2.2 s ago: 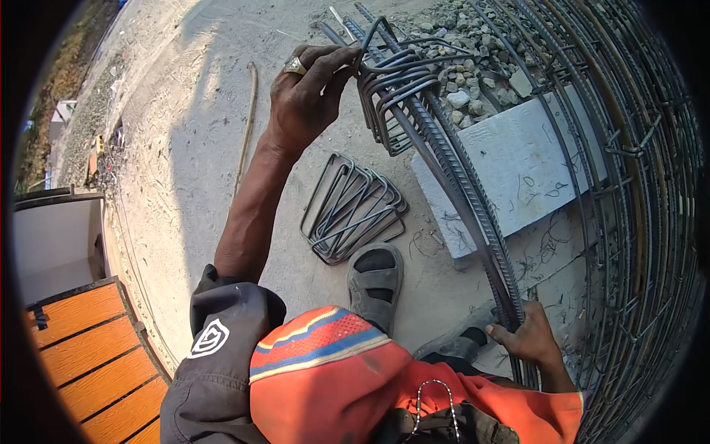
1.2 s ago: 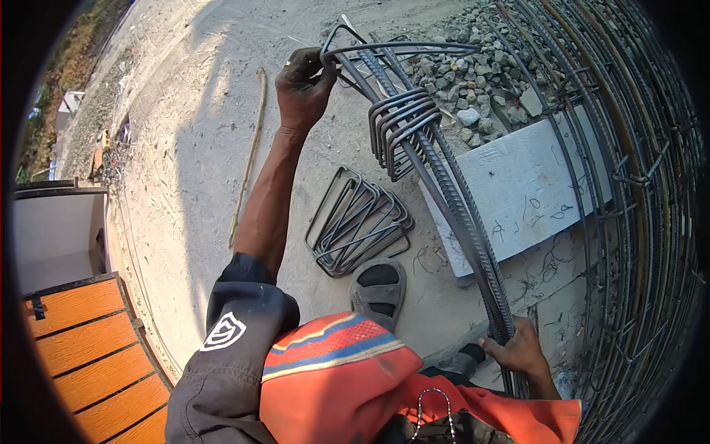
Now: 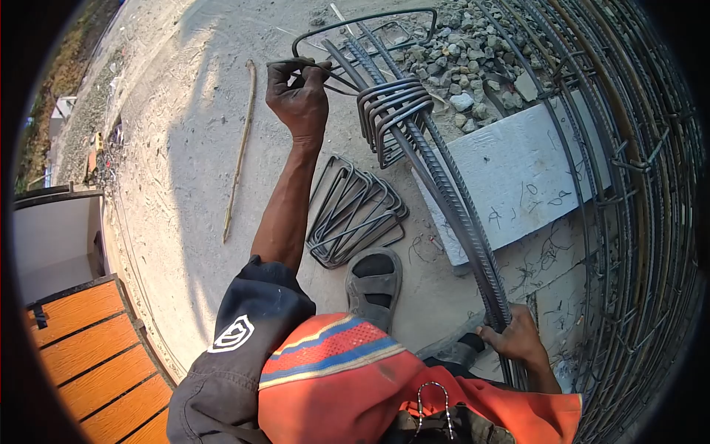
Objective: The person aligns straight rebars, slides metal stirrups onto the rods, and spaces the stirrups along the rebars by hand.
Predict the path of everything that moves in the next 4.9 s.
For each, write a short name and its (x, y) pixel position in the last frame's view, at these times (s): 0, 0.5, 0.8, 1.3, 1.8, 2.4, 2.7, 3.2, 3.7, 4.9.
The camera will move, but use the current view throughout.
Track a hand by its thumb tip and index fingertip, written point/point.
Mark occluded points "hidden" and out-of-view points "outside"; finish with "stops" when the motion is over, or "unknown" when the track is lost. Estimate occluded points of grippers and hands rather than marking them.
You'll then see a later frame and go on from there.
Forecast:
single rectangular steel stirrup: (366, 33) (396, 108) (413, 108) (413, 108) (413, 108) hidden hidden hidden hidden hidden
single rectangular steel stirrup: hidden hidden (306, 139) (351, 44) (376, 68) (375, 55) (375, 49) (367, 36) (361, 34) (378, 82)
left hand: (313, 66)/(307, 63) (352, 134)/(351, 125) (279, 112)/(303, 111) (321, 0)/(330, 4) (366, 46)/(364, 36) (448, 84)/(432, 64) (359, 56)/(351, 46) (357, 34)/(354, 29) (350, 30)/(356, 24) (363, 102)/(369, 98)

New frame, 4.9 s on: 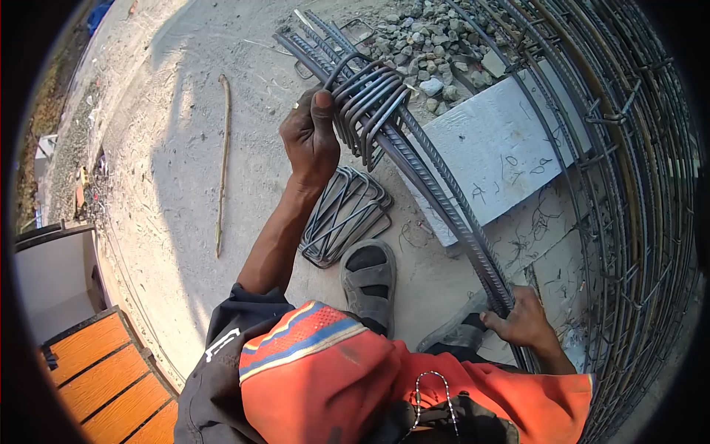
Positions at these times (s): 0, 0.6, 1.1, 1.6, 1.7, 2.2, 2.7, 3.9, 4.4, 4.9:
bundle of long straight rebars: (476, 244) (472, 244) (482, 246) (496, 256) (496, 254) (508, 252) (514, 284) (514, 284) (508, 294) (520, 326)
bunch of rectangular steel stirrups: (369, 109) (359, 122) (382, 124) (431, 208) (442, 239) (497, 253) (512, 251) (530, 288) (523, 293) (538, 354)
left hand: (330, 95)/(336, 92) (333, 84)/(340, 110) (382, 179)/(379, 134) (451, 222)/(444, 235) (461, 268)/(451, 268) (518, 258)/(516, 260) (526, 240)/(530, 261) (514, 325)/(512, 281) (483, 231)/(516, 213) (493, 226)/(501, 225)
right hand: (483, 317)/(495, 309) (481, 320)/(490, 310) (491, 323)/(498, 312) (503, 325)/(509, 312) (501, 312)/(505, 302) (511, 269)/(511, 260) (485, 285)/(526, 262) (493, 309)/(489, 300) (493, 300)/(484, 308) (507, 361)/(510, 360)

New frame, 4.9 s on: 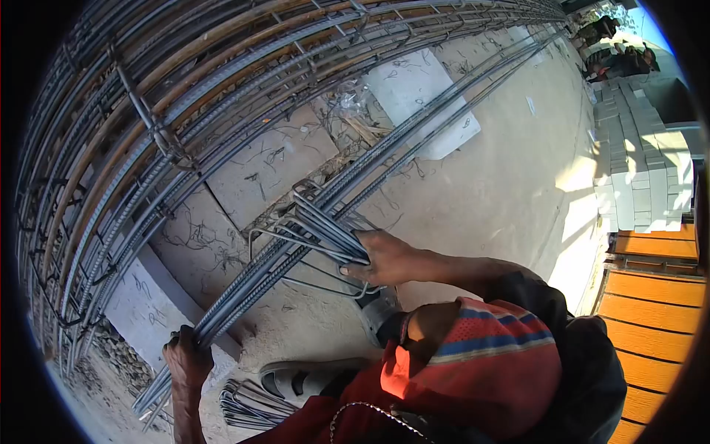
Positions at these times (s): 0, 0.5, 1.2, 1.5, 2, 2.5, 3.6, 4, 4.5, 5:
bundle of long straight rebars: (333, 200) (353, 161) (241, 235) (174, 309) stops
bunch of rectangular steel stirrups: (322, 242) (517, 76) (497, 63) (497, 63) hidden hidden hidden hidden hidden hidden
left hand: (198, 342)/(193, 340) (137, 392)/(128, 393) (154, 326)/(147, 316) (123, 362)/(112, 360) (233, 412)/(234, 417) (264, 434)/(261, 438) (250, 404)/(242, 422) (248, 407)/(248, 413) (252, 394)/(253, 403) (253, 400)/(256, 401)
right hand: (347, 270)/(351, 254) (543, 88)/(564, 81) (501, 121)/(503, 110) (419, 145)/(414, 133) (201, 295)/(186, 302) (224, 356)/(211, 360) (227, 338)/(216, 337) (232, 333)/(221, 330) stops

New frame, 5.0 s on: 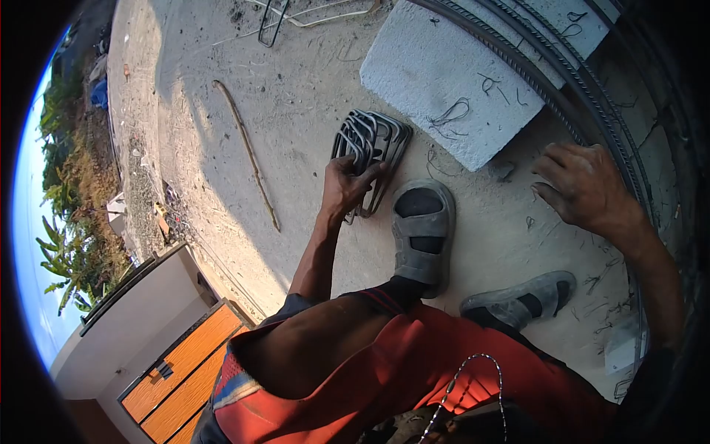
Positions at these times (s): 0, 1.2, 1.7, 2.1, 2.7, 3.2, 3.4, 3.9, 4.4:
bundle of long straight rebars: (593, 111) (593, 111) (593, 111) (593, 111) (593, 111) (593, 111) (593, 111) (619, 165) (586, 135)
bunch of rectangular steel stirrups: (369, 155) (331, 162) (377, 149) (380, 150) (377, 164) (379, 166) (378, 167) (309, 121) (240, 34)
left hand: (381, 169)/(373, 165) (328, 153)/(330, 160) (395, 158)/(381, 158) (399, 162)/(382, 163) (390, 196)/(379, 175) (388, 201)/(376, 190) (380, 206)/(372, 196) (306, 142)/(299, 140) (230, 26)/(239, 29)
right hand: (541, 186)/(547, 170) (544, 183)/(552, 172) (549, 194)/(554, 180) (551, 202)/(554, 186) (549, 202)/(555, 189) (531, 207)/(533, 195) (562, 178)/(561, 152) (646, 168)/(616, 174) (606, 218)/(609, 193)

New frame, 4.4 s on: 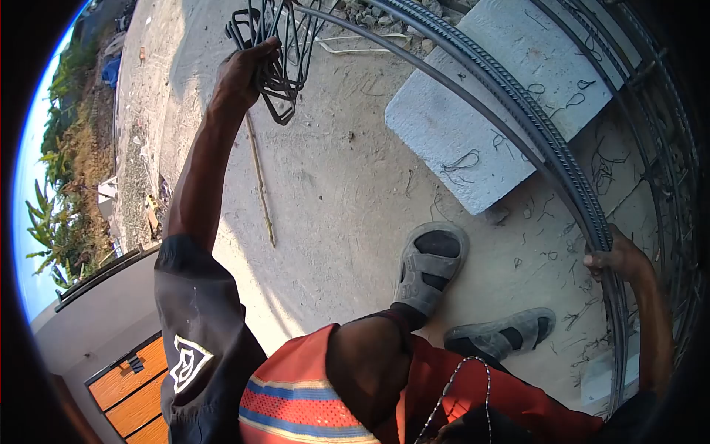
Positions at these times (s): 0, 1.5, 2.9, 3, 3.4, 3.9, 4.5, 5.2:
bundle of long straight rebars: (577, 189) (559, 225) (554, 223) (552, 217) (553, 218) (556, 224) (557, 225) (553, 231)
bunch of rectangular steel stirrups: (277, 50) (305, 20) (292, 31) (288, 31) (295, 29) (291, 25) (288, 32) (315, 47)
left hand: (270, 40)/(277, 44) outside outside outside outside outside outside (352, 12)/(325, 23)
right hand: (587, 261)/(592, 239) (569, 291)/(581, 281) (567, 295)/(579, 293) (567, 296)/(579, 293) (569, 295)/(581, 293) (569, 296)/(578, 287) stops

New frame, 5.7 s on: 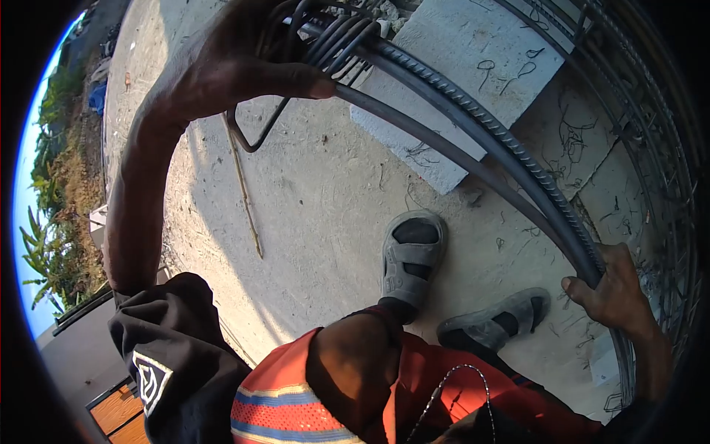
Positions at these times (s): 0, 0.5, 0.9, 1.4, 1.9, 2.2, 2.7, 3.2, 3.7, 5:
bundle of long straight rebars: (555, 211) (587, 241) (544, 224) (527, 271) (584, 330) (574, 309) (586, 332) (571, 381) (600, 344) (581, 202)
bunch of rectangular steel stirrups: (316, 55) (516, 227) (547, 216) (547, 216) (541, 280) (611, 364) (621, 389) (607, 399) (608, 409) (637, 379)
left hand: (310, 83)/(319, 16) (523, 201)/(493, 187) (403, 137)/(460, 101) (384, 150)/(402, 147) (377, 161)/(390, 161) (367, 137)/(382, 129) (390, 157)/(414, 153) (287, 328)/(301, 333) (345, 99)/(364, 31) (472, 159)/(484, 110)
right hand: (571, 280)/(583, 265) (571, 316)/(585, 284) (545, 296)/(560, 265) (565, 322)/(598, 252) (515, 302)/(533, 268) (600, 371)/(605, 367) (619, 418)/(634, 414) (602, 411)/(599, 405) (618, 413)/(622, 424) (616, 308)/(614, 293)

